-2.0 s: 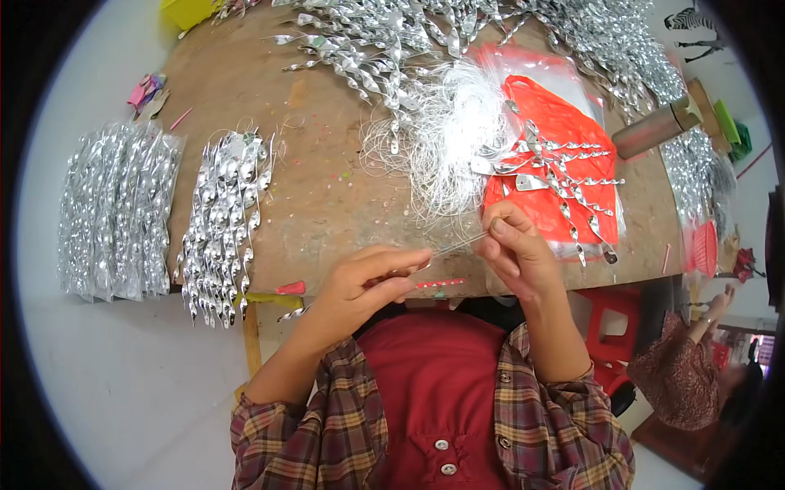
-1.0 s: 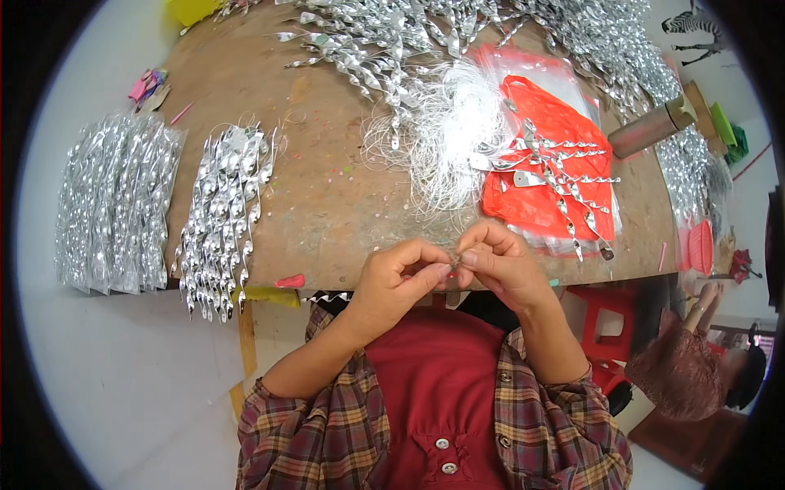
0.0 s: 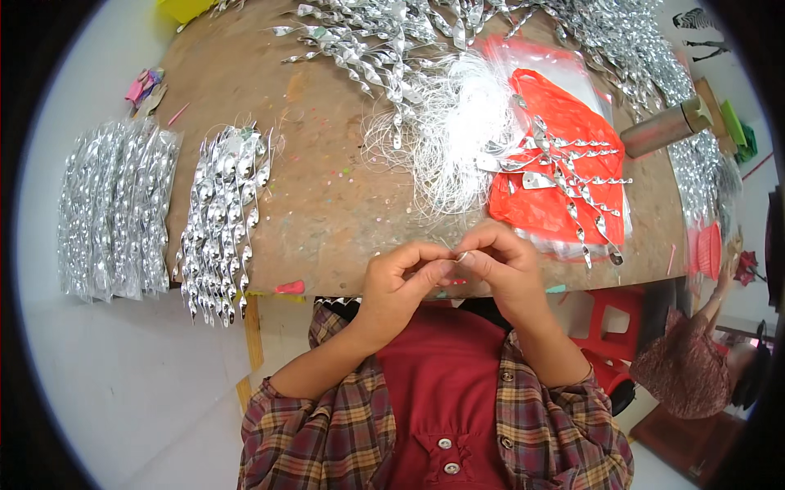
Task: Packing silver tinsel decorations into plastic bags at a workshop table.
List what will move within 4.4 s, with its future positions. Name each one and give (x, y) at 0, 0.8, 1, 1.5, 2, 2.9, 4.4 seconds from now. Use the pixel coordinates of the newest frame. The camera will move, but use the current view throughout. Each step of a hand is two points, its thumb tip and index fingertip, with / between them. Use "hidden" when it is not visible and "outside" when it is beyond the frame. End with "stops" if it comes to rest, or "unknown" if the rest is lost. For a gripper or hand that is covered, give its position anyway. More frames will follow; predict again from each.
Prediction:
right hand: (461, 257)/(462, 251) (460, 263)/(458, 258) (457, 262)/(454, 251) (464, 261)/(463, 257) (465, 259)/(463, 255) (477, 256)/(473, 251) (463, 259)/(465, 251)

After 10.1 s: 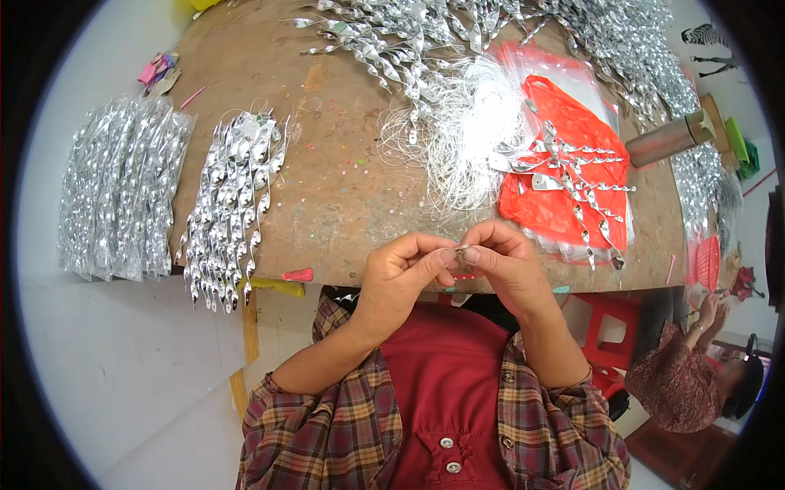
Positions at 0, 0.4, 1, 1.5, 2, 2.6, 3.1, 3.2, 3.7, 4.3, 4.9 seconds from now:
right hand: (471, 250)/(467, 246) (473, 252)/(471, 248) (473, 254)/(468, 255) (462, 256)/(466, 249) (472, 258)/(473, 253) (466, 252)/(469, 249) (466, 252)/(467, 247) (465, 256)/(467, 247) (468, 261)/(470, 252) (465, 260)/(466, 251) (487, 246)/(489, 242)

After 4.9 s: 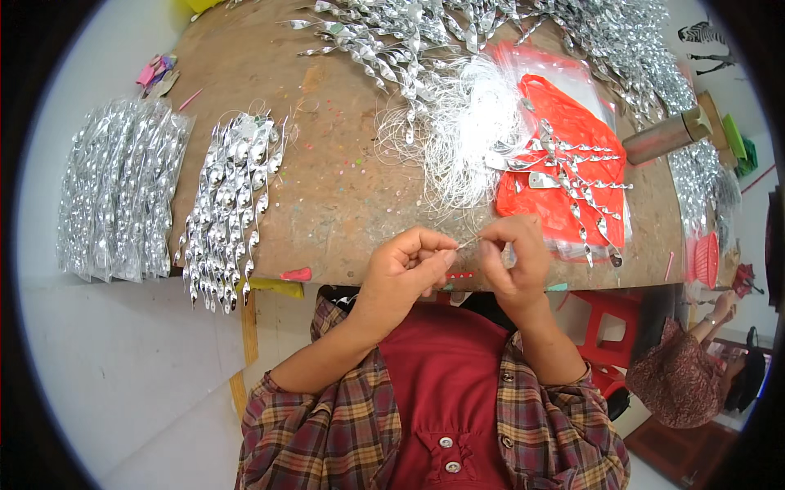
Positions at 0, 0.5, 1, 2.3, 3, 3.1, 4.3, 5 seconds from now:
twisted silver tinsel strip: hidden hidden hidden hidden (405, 69) (402, 69) (400, 196) (431, 220)
left hand: (447, 255)/(452, 249) (443, 251)/(450, 249) (458, 277)/(472, 266) (321, 87)/(316, 70) (423, 25)/(416, 26) (423, 13)/(419, 15) (419, 210)/(424, 201) (460, 242)/(459, 240)
right hand: (484, 243)/(487, 240) (458, 262)/(450, 244) (483, 217)/(483, 216) (498, 242)/(496, 234) (476, 255)/(475, 245) (476, 255)/(475, 245) (493, 237)/(496, 234) (497, 241)/(491, 229)

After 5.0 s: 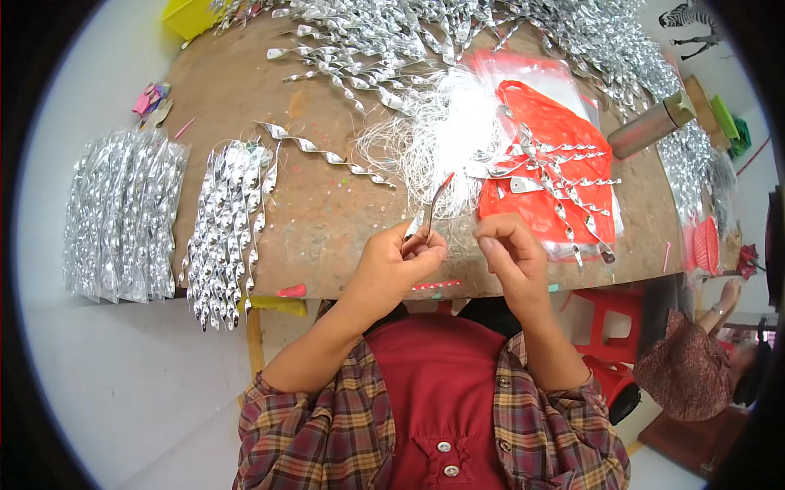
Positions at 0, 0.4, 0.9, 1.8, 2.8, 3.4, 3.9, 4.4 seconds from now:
twisted silver tinsel strip: (413, 233) (421, 227) (416, 258) (414, 265) (415, 263) (415, 268) (415, 269) (424, 271)
thin silver string: (467, 235) (451, 249) (476, 232) (475, 222) (480, 229) (475, 225) (475, 224) (470, 235)
left hand: (442, 252)/(441, 250) (437, 256)/(438, 245) (426, 269)/(428, 238) (427, 277)/(431, 242) (430, 276)/(431, 241) (429, 282)/(431, 247) (427, 283)/(430, 250) (432, 293)/(436, 254)
right hand: (479, 248)/(473, 237) (466, 250)/(464, 246) (488, 240)/(486, 237) (494, 230)/(493, 228) (495, 237)/(495, 237) (490, 234)/(490, 233) (489, 233)/(488, 231) (474, 238)/(471, 233)

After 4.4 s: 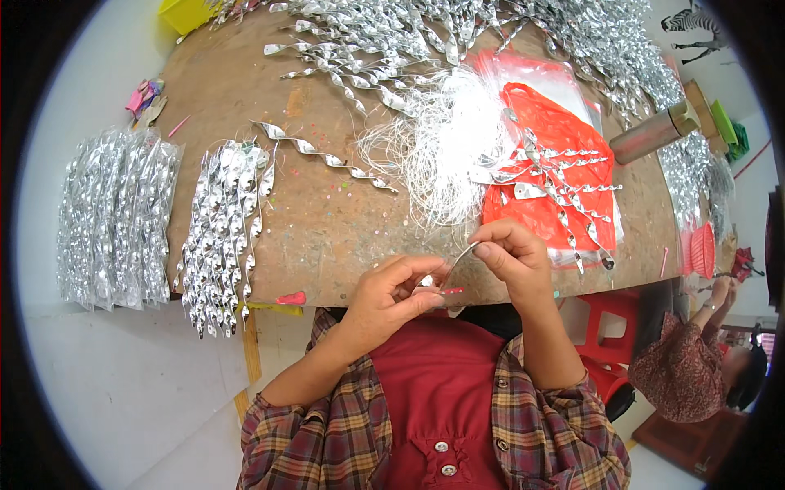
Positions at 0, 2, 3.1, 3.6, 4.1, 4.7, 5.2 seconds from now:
twisted silver tinsel strip: (427, 281) (401, 270) (331, 312) (335, 311) (340, 314) stops
thin silver string: (473, 245) (462, 247) (462, 268) (456, 262) (456, 265) stops
left hand: (434, 302)/(438, 262) (405, 280)/(422, 248) (448, 274)/(450, 270) (440, 268)/(440, 267) (439, 274)/(446, 269) (437, 268)/(443, 265) (442, 276)/(444, 274)
right hand: (478, 248)/(475, 243) (499, 229)/(490, 231) (477, 259)/(471, 251) (475, 264)/(473, 253) (463, 266)/(464, 260) (457, 274)/(459, 269) (463, 271)/(463, 267)

